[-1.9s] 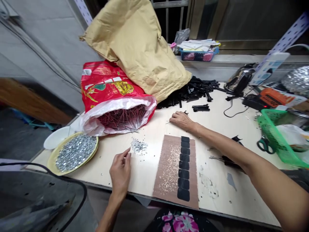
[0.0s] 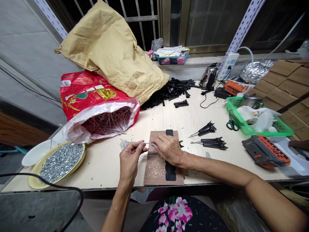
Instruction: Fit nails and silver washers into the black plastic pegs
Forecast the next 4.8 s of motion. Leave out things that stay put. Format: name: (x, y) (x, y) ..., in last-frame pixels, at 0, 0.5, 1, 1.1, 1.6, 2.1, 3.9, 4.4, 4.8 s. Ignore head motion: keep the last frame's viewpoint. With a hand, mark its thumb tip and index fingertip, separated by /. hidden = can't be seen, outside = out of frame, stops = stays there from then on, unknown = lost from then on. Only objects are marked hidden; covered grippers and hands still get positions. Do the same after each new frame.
black plastic peg with nail: (167, 144) (167, 144) (170, 141) (170, 141) (170, 141) (170, 144) (186, 144) (188, 141) (192, 146)
small silver washer: (145, 143) (147, 143) (149, 141) (150, 141) (150, 141) (152, 142) hidden hidden hidden
left hand: (144, 144)/(143, 141) (146, 143)/(145, 141) (150, 142)/(149, 141) (150, 142)/(149, 141) (151, 142)/(150, 141) stops
right hand: (153, 144)/(154, 144) (153, 144)/(154, 143) (156, 143)/(157, 143) (157, 142)/(157, 143) (156, 142)/(157, 142) (157, 142)/(158, 145) (177, 145)/(177, 149) (177, 147)/(177, 154) (178, 152)/(178, 153)

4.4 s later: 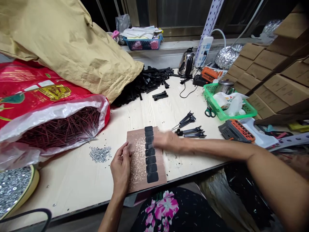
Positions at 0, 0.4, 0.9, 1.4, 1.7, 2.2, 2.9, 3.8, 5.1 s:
black plastic peg with nail: (168, 139) (173, 143) (185, 128) (185, 128) hidden hidden hidden hidden hidden
bunch of black plastic pegs: (160, 95) (160, 95) (160, 95) (152, 101) (135, 116) (125, 117) (113, 125) (108, 126) (24, 199)
left hand: (128, 149)/(128, 143) (127, 149)/(127, 144) (125, 149)/(126, 146) (127, 144)/(129, 142) (131, 120)/(139, 122) (124, 119)/(123, 114) (120, 119)/(121, 117) (115, 119)/(115, 117) (54, 181)/(48, 175)
right hand: (156, 147)/(158, 154) (157, 153)/(159, 153) (154, 104)/(155, 106) (156, 104)/(153, 101) (137, 119)/(132, 112) (127, 110)/(128, 114) (131, 109)/(132, 105) (128, 105)/(131, 99) (106, 140)/(103, 143)

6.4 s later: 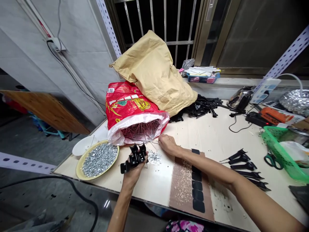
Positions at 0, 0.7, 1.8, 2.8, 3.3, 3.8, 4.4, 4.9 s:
bunch of black plastic pegs: (135, 158) hidden (134, 147) (115, 151) (124, 149) (129, 148) (114, 151) (129, 145)
long thin nail: (154, 142) (137, 136) hidden hidden hidden hidden hidden hidden
long thin nail: hidden hidden hidden hidden (140, 128) (127, 138) hidden hidden
right hand: (160, 141)/(159, 142) (142, 139)/(142, 135) (142, 134)/(142, 128) (147, 142)/(148, 142) (148, 126)/(147, 125) (131, 136)/(130, 130) (142, 139)/(144, 140) (143, 125)/(143, 125)

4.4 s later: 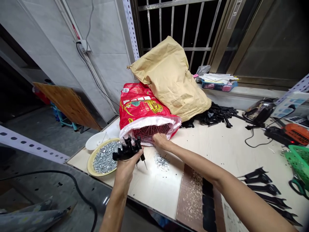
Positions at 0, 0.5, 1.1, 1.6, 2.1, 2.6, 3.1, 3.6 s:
bunch of black plastic pegs: (128, 150) (142, 146) (162, 141) (179, 130) (201, 131) (197, 128) (175, 129) (171, 122)
long thin nail: hidden (149, 131) (162, 133) hidden hidden hidden hidden hidden
left hand: (145, 149)/(137, 141) (150, 150)/(145, 144) (167, 148)/(163, 143) (182, 129)/(177, 127) (201, 137)/(193, 134) (196, 130)/(191, 126) (186, 134)/(179, 129) (181, 125)/(173, 120)
right hand: (153, 140)/(154, 142) (160, 128)/(159, 127) (163, 131)/(162, 129) (183, 130)/(173, 127) (192, 136)/(195, 126) (193, 131)/(193, 123) (185, 153)/(185, 127) (204, 141)/(202, 133)

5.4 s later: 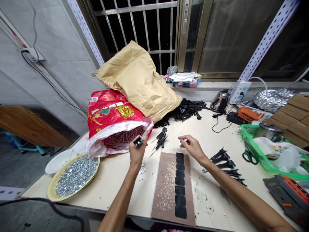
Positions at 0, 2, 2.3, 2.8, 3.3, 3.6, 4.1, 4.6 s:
black plastic peg with nail: (139, 141) (186, 213) (177, 190) (177, 183) (169, 169) (172, 168) (178, 169) (179, 170)
small silver washer: hidden hidden hidden hidden (144, 166) (148, 164) (153, 163) (155, 163)
left hand: (147, 137)/(144, 147) (188, 196)/(187, 193) (151, 191)/(156, 180) (145, 173)/(146, 174) (143, 165)/(144, 167) (149, 164)/(147, 163) (153, 165)/(152, 161) (155, 165)/(154, 161)
right hand: (181, 141)/(179, 140) (163, 172)/(167, 183) (164, 158)/(160, 160) (162, 172)/(161, 176) (156, 169)/(151, 166) (157, 167)/(152, 164) (160, 167)/(158, 165) (161, 167)/(160, 166)

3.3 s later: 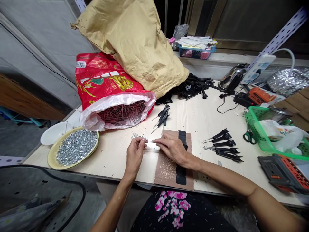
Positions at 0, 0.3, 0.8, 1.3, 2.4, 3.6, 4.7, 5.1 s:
black plastic peg with nail: (171, 144) (174, 143) (180, 144) (182, 145) (205, 140) (204, 151) hidden hidden
small silver washer: (145, 140) (150, 139) (155, 138) (157, 138) hidden hidden hidden hidden
left hand: (145, 140)/(145, 141) (151, 139)/(149, 138) (155, 140)/(154, 136) (157, 140)/(155, 137) (173, 144)/(169, 136) (172, 145)/(169, 138) (137, 151)/(138, 149) (145, 143)/(148, 140)
right hand: (158, 144)/(153, 141) (159, 142)/(154, 139) (162, 142)/(160, 140) (164, 142)/(162, 141) (192, 135)/(191, 138) (189, 154)/(190, 157) (156, 127)/(158, 129) (153, 121)/(152, 122)

